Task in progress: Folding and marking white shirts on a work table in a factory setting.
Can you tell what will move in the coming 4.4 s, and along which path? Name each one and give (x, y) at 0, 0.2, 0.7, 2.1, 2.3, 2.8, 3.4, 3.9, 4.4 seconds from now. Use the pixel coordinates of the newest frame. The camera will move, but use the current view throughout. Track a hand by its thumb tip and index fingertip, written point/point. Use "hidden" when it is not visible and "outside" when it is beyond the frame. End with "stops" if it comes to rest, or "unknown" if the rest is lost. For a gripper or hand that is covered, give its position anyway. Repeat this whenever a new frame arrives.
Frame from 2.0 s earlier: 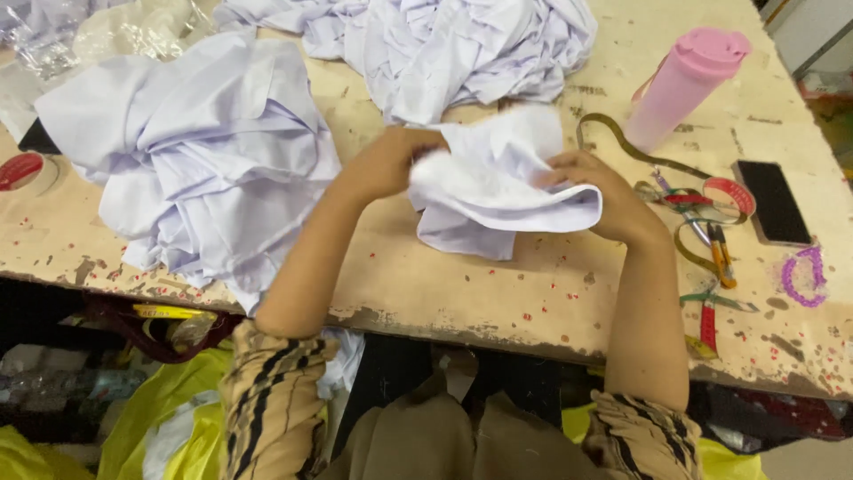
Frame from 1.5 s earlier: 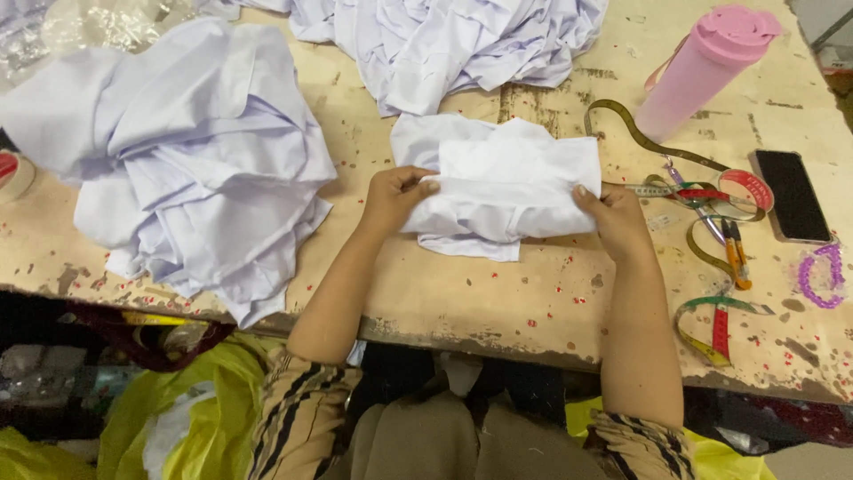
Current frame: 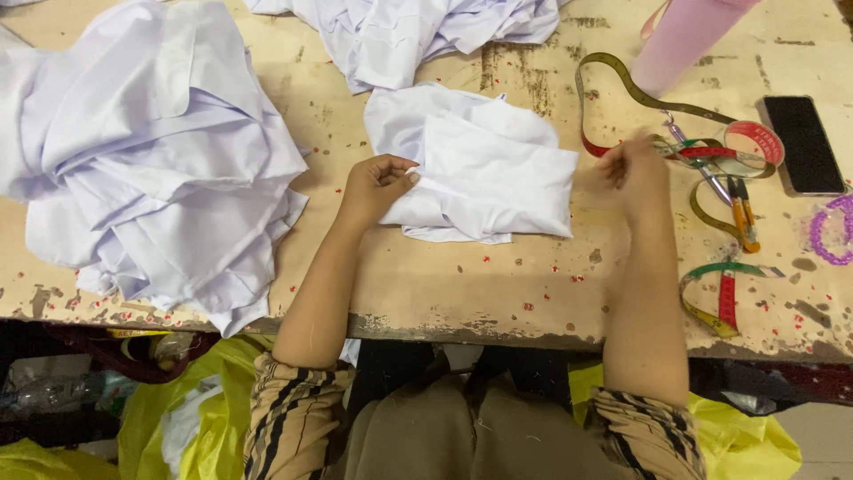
white shirt: (469, 167) (472, 167) (470, 180) (451, 188) (455, 189) (454, 190) (458, 178) (441, 180) (407, 169)
masking tape roll with red core: (753, 148) (753, 148) (753, 148) (753, 148) (753, 148) (753, 148) (753, 148) (625, 165) (502, 182)
multicolored measuring tape: (700, 152) (700, 152) (700, 152) (700, 152) (700, 152) (700, 152) (700, 152) (627, 162) (604, 161)
left hand: (413, 183)/(413, 170) (416, 189)/(416, 174) (414, 205)/(413, 207) (468, 244)/(445, 153) (461, 251)/(444, 154) (447, 220)/(438, 157) (452, 206)/(446, 167) (451, 207)/(454, 175) (478, 188)/(481, 157)
right hand: (640, 143)/(600, 174) (548, 219)/(560, 200) (579, 209)/(563, 198) (549, 185)/(549, 179) (565, 186)/(556, 184) (571, 165)/(605, 131) (702, 149)/(704, 133) (670, 150)/(672, 163) (518, 179)/(508, 168)

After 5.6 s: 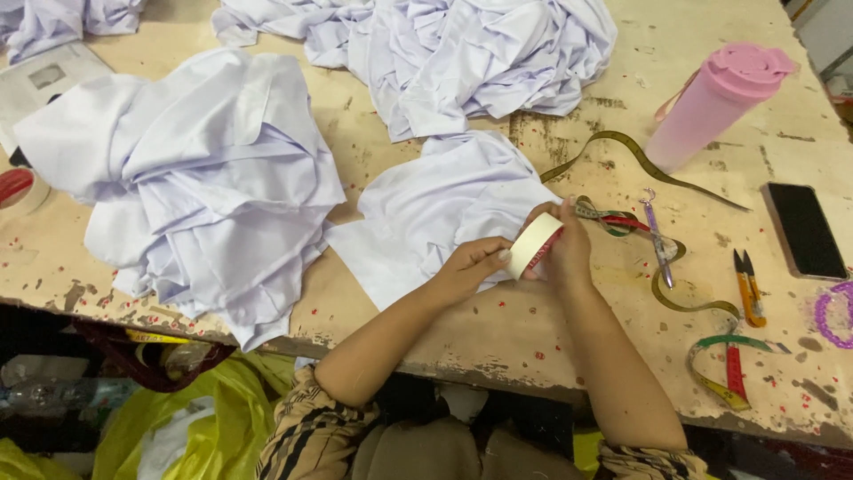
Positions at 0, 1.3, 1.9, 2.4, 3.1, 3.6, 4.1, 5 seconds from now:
masking tape roll with red core: (536, 245) (524, 263) (523, 262) (523, 262) (489, 237) (477, 225) (525, 266) (693, 229)
left hand: (514, 258)/(533, 262) (508, 260)/(527, 276) (505, 269)/(523, 282) (504, 278)/(524, 284) (500, 265)/(497, 262) (490, 252)/(487, 255) (513, 271)/(529, 254) (502, 292)/(501, 224)
right hand: (574, 194)/(533, 219) (553, 218)/(532, 246) (553, 225)/(536, 250) (562, 219)/(539, 247) (509, 233)/(522, 227) (510, 238)/(519, 241) (543, 225)/(561, 193) (578, 232)/(606, 217)

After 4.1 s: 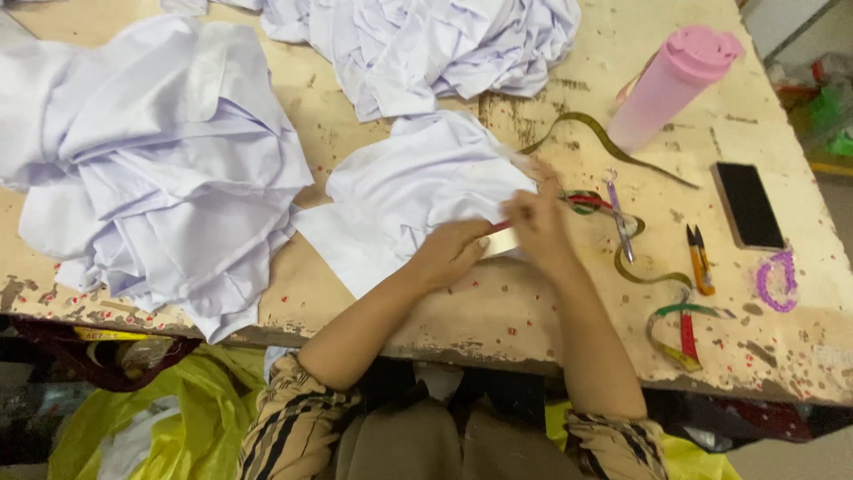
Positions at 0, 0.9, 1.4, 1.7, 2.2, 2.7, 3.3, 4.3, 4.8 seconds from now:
masking tape roll with red core: (498, 240) (665, 197) stops
purple pen: (620, 221) (620, 221) (620, 221) (620, 221) (617, 202) (644, 257) (710, 243) (538, 221) (537, 217)
multicolored measuring tape: (588, 201) (588, 201) (588, 201) (588, 201) (588, 201) (588, 217) (649, 194) (639, 190) (643, 189)
left hand: (487, 246)/(502, 229) (477, 268)/(473, 200) (490, 294)/(488, 257) (501, 322)/(499, 251) (488, 254)/(494, 241) (493, 258)/(500, 241) (490, 265)/(495, 244) (488, 263)/(490, 232) (489, 264)/(491, 232)
right hand: (515, 199)/(531, 167) (549, 206)/(575, 189) (496, 228)/(501, 219) (492, 224)/(504, 200) (614, 234)/(630, 234) (643, 264)/(644, 275) (732, 261)/(758, 253) (497, 232)/(507, 239) (496, 235)/(505, 240)

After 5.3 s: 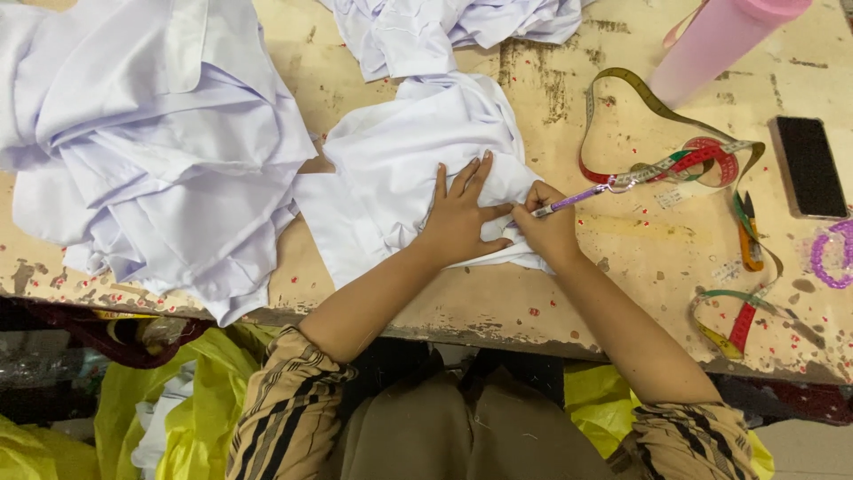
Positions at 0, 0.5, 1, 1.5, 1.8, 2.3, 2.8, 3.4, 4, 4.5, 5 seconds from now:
white shirt: (420, 173) (421, 171) (441, 190) (441, 190) (455, 194) (492, 193) (479, 150) (485, 160) (471, 175) (476, 141) (498, 147)
purple pen: (566, 201) (574, 199) (610, 171) (753, 241) stops
multicolored measuring tape: (689, 160) (689, 160) (695, 161) (718, 136) stops
left hand: (508, 241)/(509, 208) (509, 241)/(512, 206) (452, 174)/(460, 146) (383, 186)/(392, 160) (366, 203)/(357, 161) (381, 171)/(372, 155) (358, 78)/(349, 57) (400, 127)/(374, 102) (397, 125)/(378, 105) (356, 107)/(357, 112) (398, 139)/(395, 133)
right hand: (519, 207)/(529, 212) (522, 203)/(532, 209) (594, 192)/(609, 182) (592, 180)/(618, 155) (591, 198)/(589, 179) (643, 174)/(668, 140) (640, 137)/(668, 107) (615, 141)/(608, 144) (580, 134)/(587, 123) (627, 135)/(614, 117) (639, 151)/(630, 144)

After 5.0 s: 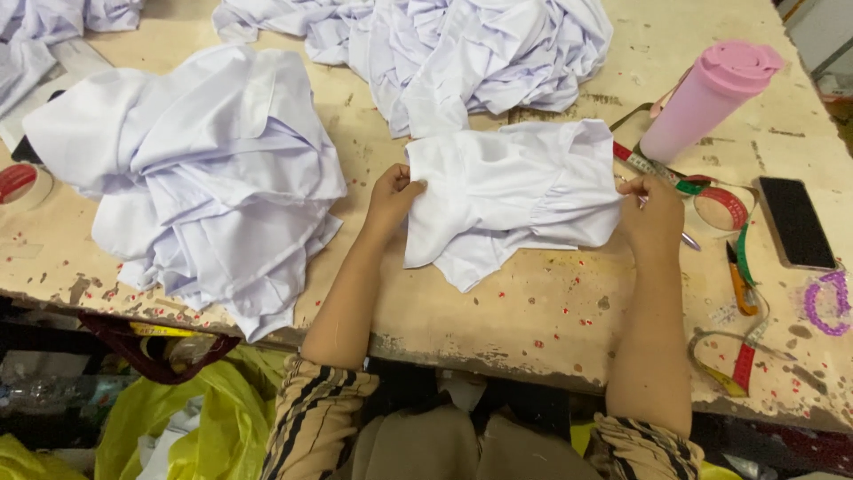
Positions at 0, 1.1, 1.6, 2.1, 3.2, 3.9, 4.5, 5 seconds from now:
white shirt: (507, 193) (504, 216) (502, 287) (485, 298) (530, 231) (502, 225) (426, 153) (522, 168)
left hand: (419, 185)/(416, 180) (426, 187)/(434, 181) (410, 196)/(407, 178) (412, 213)/(398, 202) (362, 203)/(363, 221) (472, 167)/(476, 163) (490, 99)/(496, 93) (465, 145)/(471, 130)
right hand: (632, 200)/(624, 194) (532, 264)/(519, 252) (662, 199)/(676, 178) (617, 238)/(596, 207) (718, 240)/(692, 241) (514, 173)/(519, 171) (408, 247)/(443, 190) (529, 238)/(537, 204)

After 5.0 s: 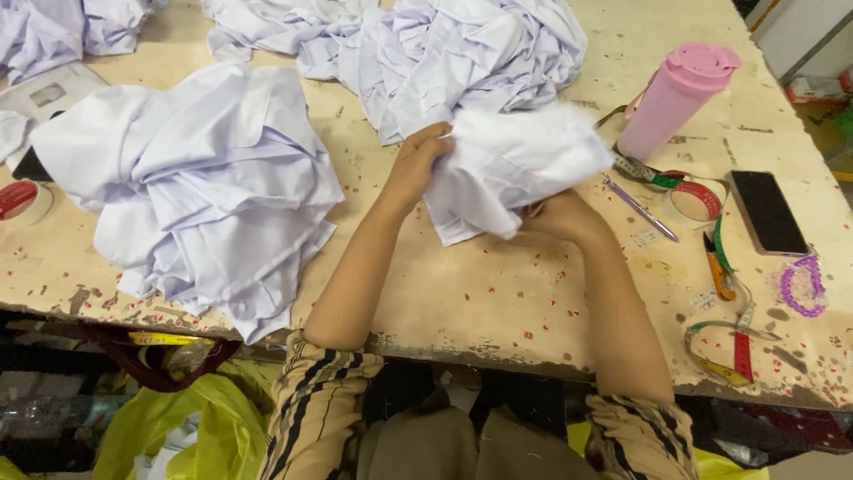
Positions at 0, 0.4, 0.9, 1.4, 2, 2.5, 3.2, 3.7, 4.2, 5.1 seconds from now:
white shirt: (507, 163) (495, 194) (488, 200) (491, 202) (488, 198) (491, 203) (488, 190) (504, 214) (534, 214) (541, 215)
left hand: (452, 141)/(457, 127) (441, 193)/(452, 183) (440, 214)/(441, 206) (441, 215)/(443, 204) (431, 202)/(434, 192) (420, 232)/(430, 227) (471, 224)/(456, 192) (371, 156)/(383, 143) (389, 225)/(394, 210) (409, 225)/(420, 223)
right hand: (517, 230)/(524, 199) (554, 227)/(568, 180) (563, 239)/(566, 207) (556, 215)/(570, 204) (548, 213)/(556, 195) (539, 263)/(532, 253) (539, 179)/(517, 163) (621, 159)/(615, 157) (674, 178)/(665, 171) (686, 185)/(670, 180)

